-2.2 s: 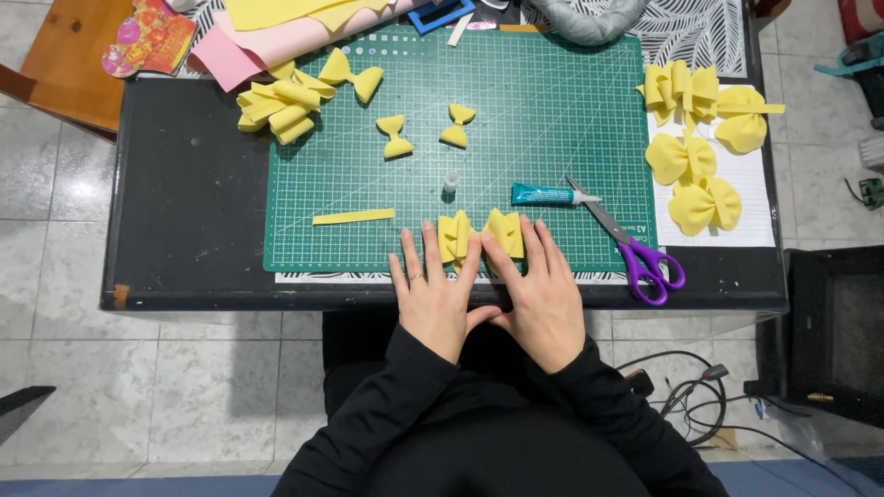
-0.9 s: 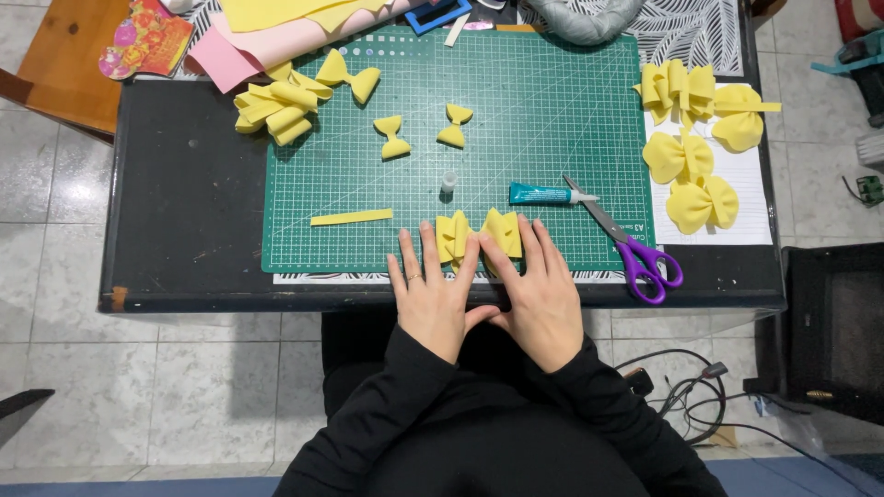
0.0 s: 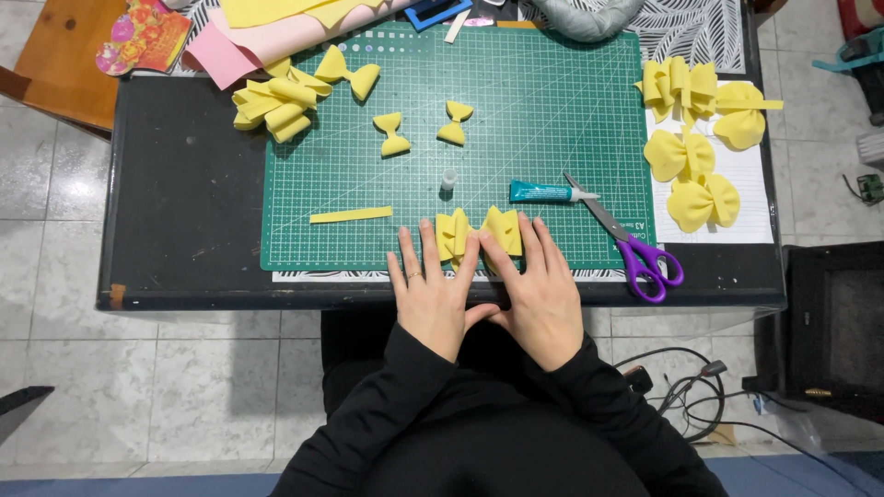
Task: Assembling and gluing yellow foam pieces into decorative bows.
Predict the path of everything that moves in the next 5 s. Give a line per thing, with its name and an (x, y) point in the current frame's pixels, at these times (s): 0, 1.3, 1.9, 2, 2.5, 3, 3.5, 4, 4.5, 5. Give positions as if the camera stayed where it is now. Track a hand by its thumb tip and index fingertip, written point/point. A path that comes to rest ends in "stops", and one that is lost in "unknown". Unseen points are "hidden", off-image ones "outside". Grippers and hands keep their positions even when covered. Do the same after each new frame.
large layered yellow foam bow: (478, 235) (465, 234) (693, 166) (772, 160) (752, 180) stops
yellow foam strip: (351, 214) (347, 209) (350, 212) (355, 211) (394, 231) (664, 230) (798, 165) (741, 189) stops
bunch of yellow foam bow pieces: (278, 104) (278, 104) (278, 104) (278, 104) (278, 104) (278, 104) (278, 104) (278, 104) (278, 104) (293, 118)
left hand: (495, 312)/(475, 235) (337, 232)/(315, 199) (320, 226)/(313, 222) (323, 225)/(315, 221) (366, 254)/(360, 235) (538, 290)/(540, 265) (429, 320)/(430, 295) (390, 316)/(386, 292) (274, 196)/(245, 130) (281, 121)/(298, 105)
right hand: (481, 313)/(481, 232) (476, 243)/(476, 214) (683, 193)/(702, 177) (758, 181)/(783, 174) (766, 174)/(795, 167) (646, 221)/(643, 214) (773, 169)/(789, 157) (821, 167)/(845, 147) (610, 256)/(627, 247) (548, 292)/(558, 284)

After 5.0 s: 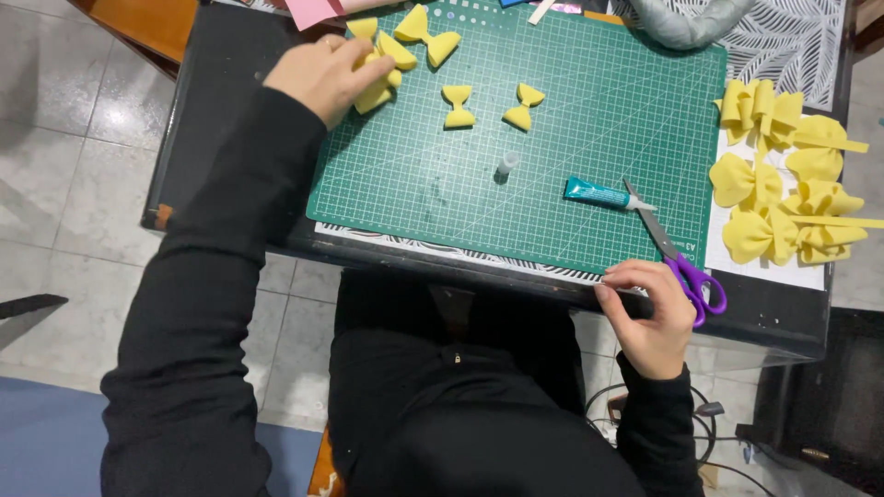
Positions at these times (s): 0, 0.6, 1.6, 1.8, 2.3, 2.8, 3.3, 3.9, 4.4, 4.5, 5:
teal glue tube: (604, 195) (604, 195) (604, 195) (604, 195) (604, 195) (604, 195) (604, 195) (619, 177) (590, 217) (583, 219) (571, 221)
double-layer yellow foam bow: hidden hidden (455, 148) (453, 149) (455, 164) (507, 239) (513, 236) stops
bunch of yellow foam bow pieces: (374, 69) (484, 141) (467, 137) (493, 105) (504, 101) (509, 123) stops
small yellow foam bow: (457, 106) (500, 106) (569, 76) stops
left hand: (361, 70)/(382, 56) (463, 164)/(488, 100) (445, 168)/(441, 115) (443, 170)/(437, 116) (439, 186)/(436, 131) (482, 254)/(495, 202) (494, 261)/(503, 203) (556, 315)/(535, 238) (564, 313)/(533, 233) (563, 311)/(532, 234) (557, 309)/(534, 233)
right hand: (598, 288)/(611, 282) (540, 191)/(548, 169) (491, 174)/(478, 136) (512, 131)/(511, 109) (519, 132)/(520, 97) (514, 268)/(519, 212) (525, 267)/(538, 209) (619, 180)/(618, 159) (622, 210)/(616, 199) (615, 211)/(609, 201) (612, 214)/(599, 216)

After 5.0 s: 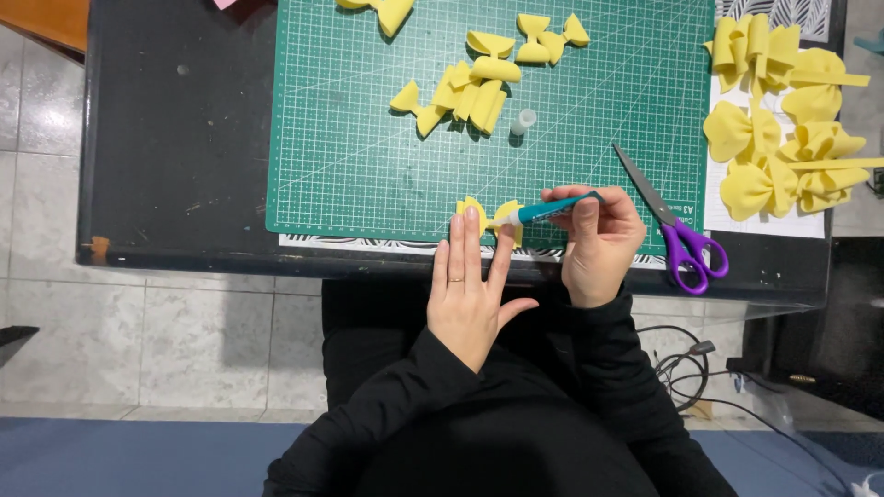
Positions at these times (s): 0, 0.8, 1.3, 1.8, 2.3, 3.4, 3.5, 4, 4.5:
teal glue tube: (547, 208) (543, 209) (543, 209) (545, 210) (542, 222) (609, 180) (601, 163) (608, 172) (608, 172)
small yellow foam bow: (416, 108) (416, 108) (416, 108) (416, 108) (416, 108) (423, 117) (418, 125) (507, 198) (494, 229)
left hand: (540, 301)/(509, 225) (535, 298)/(509, 224) (534, 298)/(509, 224) (529, 301)/(509, 224) (523, 309)/(514, 227) (408, 107)/(386, 110) (403, 112)/(381, 123) (487, 204)/(476, 189) (482, 232)/(473, 235)
right hand: (591, 199)/(576, 199) (585, 201)/(572, 202) (587, 201)/(572, 202) (589, 201)/(577, 204) (557, 218)/(559, 215) (594, 152)/(603, 120) (592, 156)/(600, 130) (526, 204)/(533, 176) (515, 236)/(520, 203)

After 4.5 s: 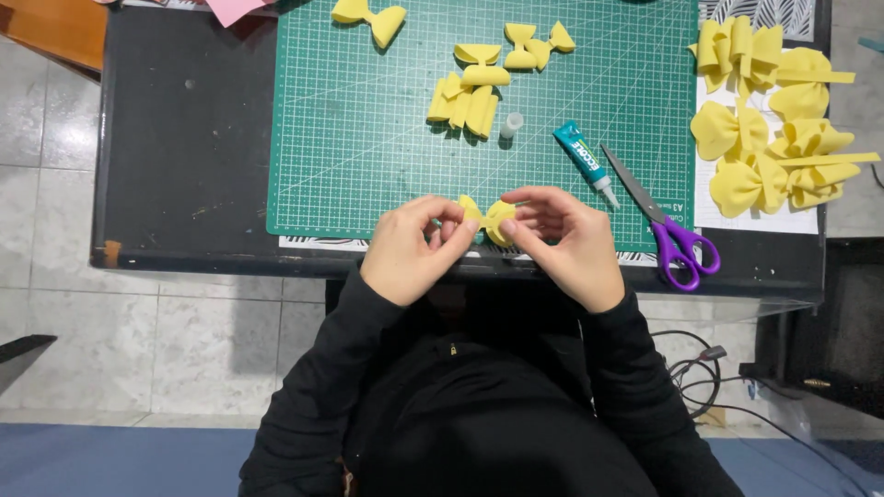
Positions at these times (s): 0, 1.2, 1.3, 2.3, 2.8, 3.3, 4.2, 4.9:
left hand: (471, 223)/(463, 226) (468, 226)/(452, 236) (468, 225)/(452, 235) (469, 248)/(479, 222) (460, 273)/(478, 222) (473, 289)/(476, 225) stops
right hand: (504, 227)/(508, 195) (497, 225)/(504, 209) (496, 225)/(504, 209) (494, 237)/(487, 229) (491, 274)/(488, 220) (496, 291)/(487, 221) stops

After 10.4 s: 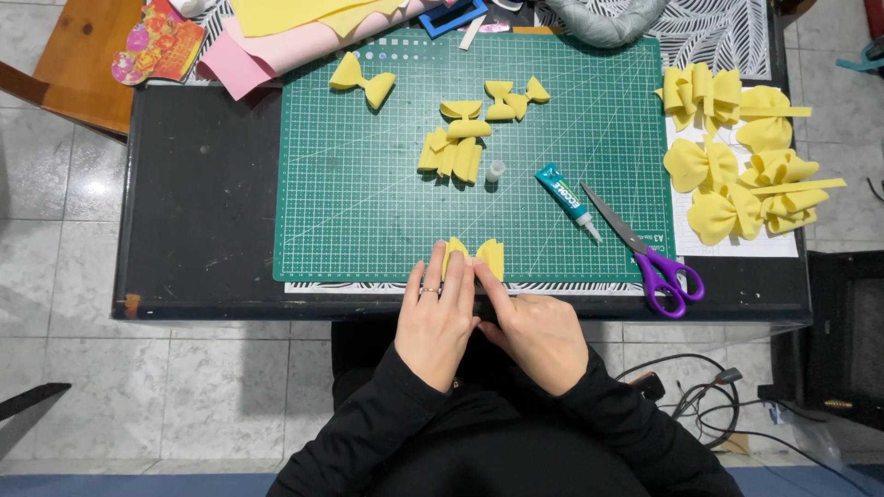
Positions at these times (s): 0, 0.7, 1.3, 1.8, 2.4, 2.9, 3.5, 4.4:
right hand: (491, 326)/(482, 259) (491, 325)/(482, 260) (490, 325)/(482, 260) (490, 325)/(482, 260) (491, 327)/(482, 260) (489, 326)/(480, 258) (487, 328)/(478, 261) (486, 246)/(484, 220)

